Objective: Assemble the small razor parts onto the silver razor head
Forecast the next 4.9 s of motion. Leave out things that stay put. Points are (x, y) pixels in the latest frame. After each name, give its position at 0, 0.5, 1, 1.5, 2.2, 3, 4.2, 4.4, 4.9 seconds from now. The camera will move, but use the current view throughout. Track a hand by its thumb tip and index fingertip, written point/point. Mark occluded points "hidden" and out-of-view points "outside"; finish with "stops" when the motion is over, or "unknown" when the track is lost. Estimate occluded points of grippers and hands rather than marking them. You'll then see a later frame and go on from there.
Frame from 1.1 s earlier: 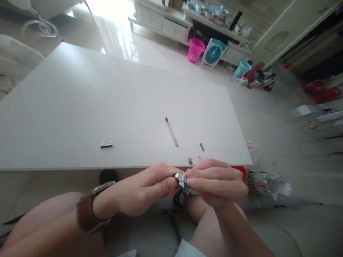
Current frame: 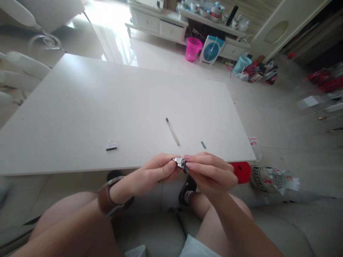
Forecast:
razor handle with silver head: (178, 162) (179, 157) (178, 153) (180, 156) (179, 154) stops
black razor blade cartridge: (185, 166) (189, 157) (198, 146) (190, 150) (188, 149) (184, 152) stops
left hand: (181, 160)/(167, 177) (178, 156)/(177, 174) (178, 157)/(170, 170) (181, 159)/(181, 170) (180, 157)/(174, 169) (181, 156)/(179, 170) (181, 159)/(172, 170) (179, 157)/(173, 168) (179, 157)/(174, 167)
right hand: (185, 167)/(188, 165) (188, 160)/(189, 158) (201, 145)/(202, 132) (192, 157)/(190, 143) (187, 154)/(186, 142) (184, 154)/(184, 144) (182, 154)/(184, 151) stops

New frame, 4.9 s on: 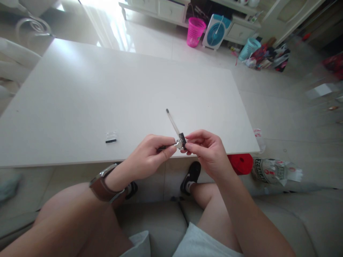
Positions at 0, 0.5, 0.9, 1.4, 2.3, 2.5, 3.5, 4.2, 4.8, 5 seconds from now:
razor handle with silver head: (177, 143) (178, 143) (177, 143) (178, 142) (178, 143) (178, 144) (178, 145) (176, 144) (173, 135) (173, 134)
black razor blade cartridge: (183, 141) (184, 140) (183, 141) (183, 142) (183, 143) (183, 143) (182, 144) (182, 143) (180, 134) (179, 134)
left hand: (180, 147)/(175, 158) (179, 147)/(175, 157) (179, 147)/(173, 158) (179, 146)/(174, 157) (177, 148)/(172, 158) (178, 148)/(171, 159) (175, 151)/(175, 159) (176, 147)/(173, 153) (174, 138)/(172, 142) (173, 136)/(171, 141)
right hand: (183, 146)/(186, 139) (183, 145)/(186, 138) (183, 146)/(185, 138) (183, 143)/(184, 137) (180, 148)/(183, 141) (179, 149)/(183, 142) (180, 148)/(184, 145) (179, 149)/(182, 144) (177, 138)/(179, 135) (176, 136)/(178, 134)

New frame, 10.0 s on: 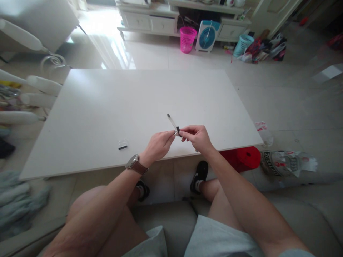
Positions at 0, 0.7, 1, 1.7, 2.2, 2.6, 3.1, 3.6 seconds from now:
right hand: (178, 133)/(178, 133) (175, 135)/(178, 134) (176, 136)/(178, 135) (178, 135)/(179, 134) (180, 137)/(180, 138) (180, 134)/(180, 137) (181, 137)/(181, 139) (181, 138)/(180, 139)

